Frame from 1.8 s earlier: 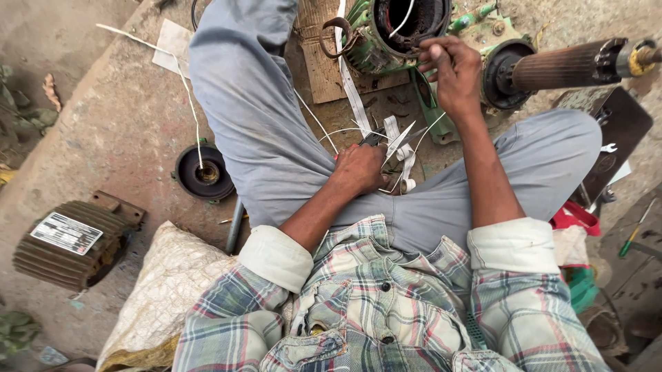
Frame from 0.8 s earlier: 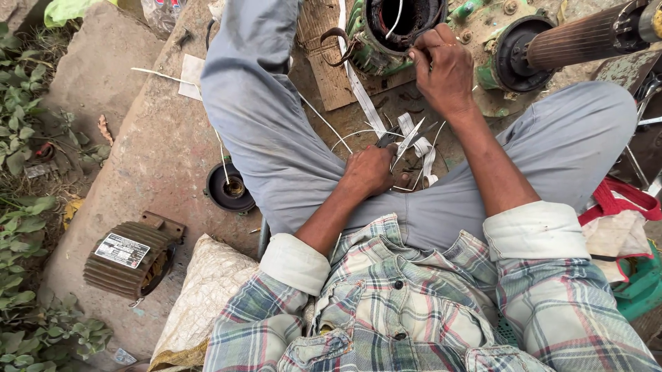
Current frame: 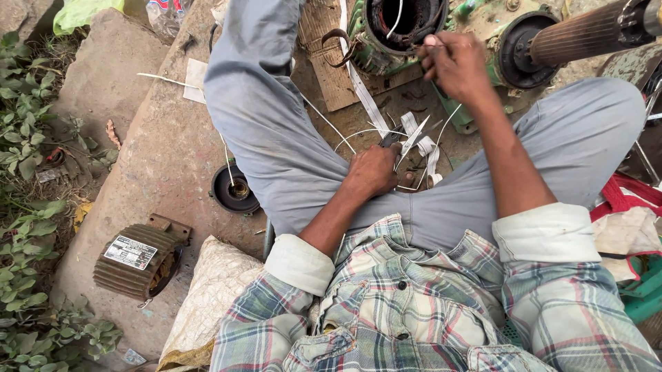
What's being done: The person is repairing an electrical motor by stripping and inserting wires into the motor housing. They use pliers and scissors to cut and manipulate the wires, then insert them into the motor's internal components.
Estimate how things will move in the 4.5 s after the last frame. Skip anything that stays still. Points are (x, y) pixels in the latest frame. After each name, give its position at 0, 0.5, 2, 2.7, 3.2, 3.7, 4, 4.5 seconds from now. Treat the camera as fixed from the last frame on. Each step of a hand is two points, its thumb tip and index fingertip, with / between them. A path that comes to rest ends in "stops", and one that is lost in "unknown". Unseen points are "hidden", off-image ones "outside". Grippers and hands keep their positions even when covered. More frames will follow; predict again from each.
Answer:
steel scissors: (405, 146) (406, 144) (390, 147) (390, 141) (387, 132) (340, 87) (361, 91) (386, 77)
white-sleeved copper lead wire: (397, 20) (397, 20) (397, 12) (410, 12) (407, 7) (404, 26) (415, 52) (414, 71)
red and black lead wire bundle: (422, 49) (419, 73) hidden (437, 73) stops
left hand: (411, 180)/(398, 153) (413, 179)/(397, 149) (369, 163)/(371, 151) (374, 167)/(374, 152) (376, 151)/(377, 145) (359, 125)/(347, 116) (382, 128)/(367, 123) (402, 111)/(369, 51)
right hand: (430, 43)/(424, 50) (411, 56)/(411, 61) (394, 45)/outside (426, 9)/outside outside outside (412, 9)/(400, 4) (397, 40)/(394, 18)

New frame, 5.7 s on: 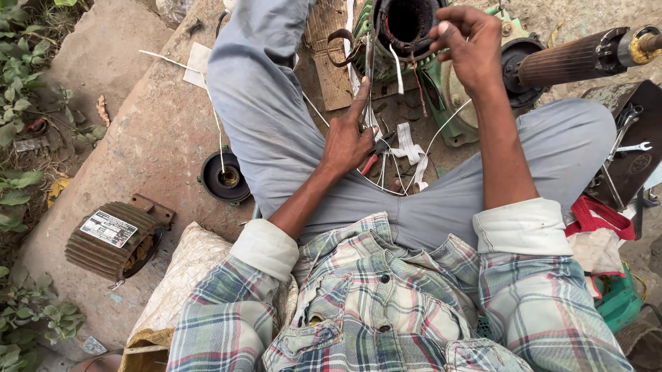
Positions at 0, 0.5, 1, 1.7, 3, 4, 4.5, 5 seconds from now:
steel scissors: (370, 88) (365, 87) (365, 83) (351, 69) (373, 86) (376, 79) stops
white-sleeved copper lead wire: (398, 70) (375, 53) (369, 48) (367, 47) (392, 85) stops
left hand: (369, 131)/(362, 76) (374, 125)/(354, 70) (376, 117)/(352, 60) (365, 112)/(340, 58) (377, 133)/(365, 71) (373, 128)/(366, 70) (373, 127)/(365, 70) (379, 125)/(369, 69)
right hand: (438, 27)/(432, 15) (370, 49)/(372, 37) (369, 45)/(374, 40) (379, 45)/(374, 41) (385, 47)/(382, 44) stops

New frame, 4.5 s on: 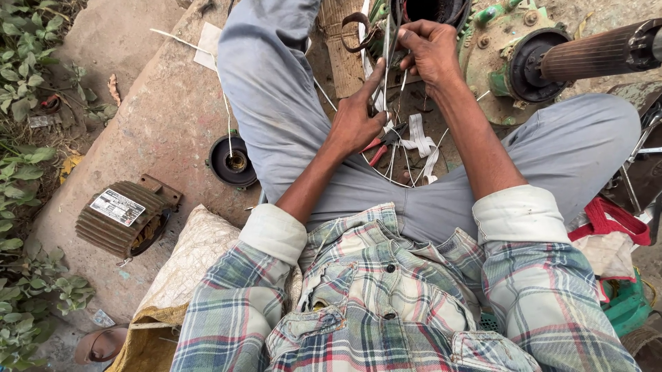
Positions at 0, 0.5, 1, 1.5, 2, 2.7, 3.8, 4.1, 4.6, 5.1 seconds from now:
steel scissors: (387, 68) (390, 66) (390, 67) (391, 59) (395, 56) (395, 53) (378, 104) (395, 127) (381, 125) hidden
white-sleeved copper lead wire: (404, 76) (405, 76) (407, 78) (406, 76) (407, 74) (405, 74) (419, 50) stops
red and black lead wire bundle: hidden hidden hidden hidden hidden hidden (446, 37) (446, 52) (448, 67) (433, 40)
long white cloth tape strip: (367, 67) (367, 67) (367, 67) (367, 67) (367, 67) (367, 67) (367, 67) (367, 67) (367, 67) (391, 78)
left hand: (384, 116)/(378, 57) (390, 114)/(383, 55) (375, 118)/(384, 59) (384, 110)/(383, 48) (376, 112)/(385, 51) (385, 99)/(389, 35) (382, 126)/(371, 91) (382, 156)/(379, 143) (383, 143)/(366, 132) (372, 135)/(360, 125)
right hand: (400, 33)/(398, 31) (402, 32)/(399, 30) (404, 32)/(400, 28) (404, 30)/(401, 27) (407, 29)/(403, 27) (405, 28)/(402, 24) (452, 30)/(456, 27) (454, 63)/(456, 70) (455, 86)/(466, 87) (437, 40)/(441, 36)

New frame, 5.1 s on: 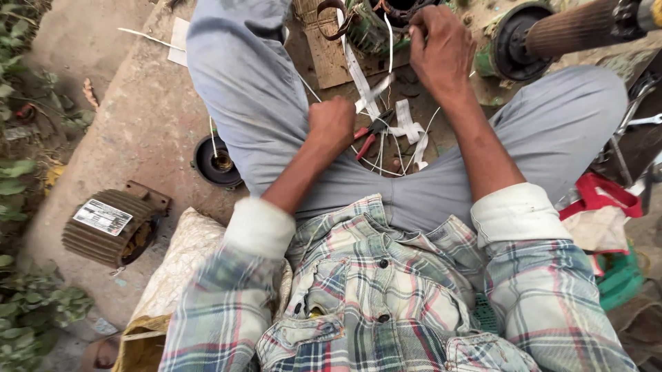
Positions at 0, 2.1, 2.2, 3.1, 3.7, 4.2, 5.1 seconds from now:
long white cloth tape strip: (359, 81) (271, 115) (267, 112) (359, 80) stops
left hand: (358, 128)/(346, 119) (287, 158)/(289, 141) (288, 155)/(285, 138) (305, 175)/(298, 155) (303, 202)/(302, 188) (308, 199)/(305, 187) (299, 180)/(295, 171)
right hand: (416, 29)/(420, 25) (470, 28)/(474, 28) unknown

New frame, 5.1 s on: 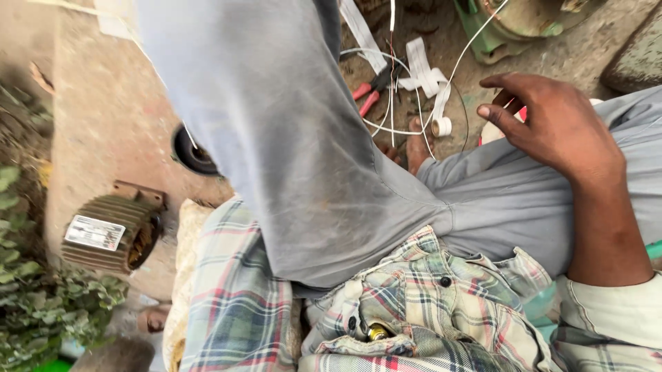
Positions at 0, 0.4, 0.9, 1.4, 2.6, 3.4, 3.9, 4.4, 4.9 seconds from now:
left hand: (303, 151)/(297, 141) (299, 144)/(292, 134) (293, 136)/(286, 126) (287, 128)/(284, 121) (383, 0)/outside (379, 5)/outside outside outside (398, 23)/outside
right hand: (481, 112)/(487, 83) (481, 115)/(488, 84) (479, 118)/(487, 87) (481, 73)/(489, 52) outside outside outside outside outside

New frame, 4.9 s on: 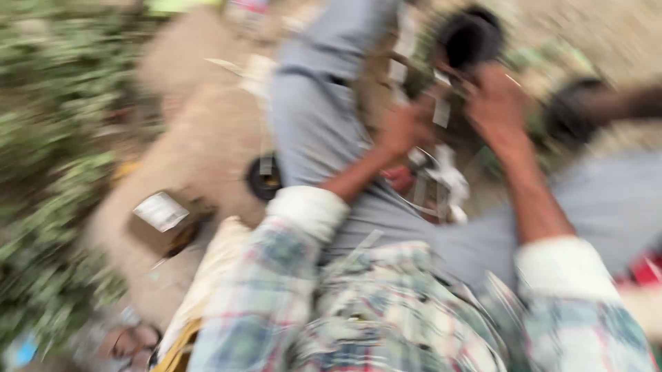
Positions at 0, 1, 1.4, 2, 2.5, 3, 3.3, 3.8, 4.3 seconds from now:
flat dark steel blade: (459, 75) (466, 77) (455, 79) (463, 86) (459, 79) (460, 83) (446, 83) (457, 82) (454, 82)
left hand: (426, 127)/(448, 80) (434, 111)/(463, 74) (433, 107)/(453, 71) (449, 116)/(457, 78) (442, 111)/(454, 76) (438, 110)/(452, 78) (427, 107)/(438, 75) (440, 107)/(452, 72) (436, 108)/(446, 74)
right hand: (474, 84)/(480, 79) (475, 91)/(479, 89) (470, 87)/(479, 90) (479, 81)/(472, 99) (478, 83)/(484, 89) (478, 92)/(482, 87) (473, 83)/(483, 87) (484, 93)/(490, 91) (481, 78)/(499, 75)

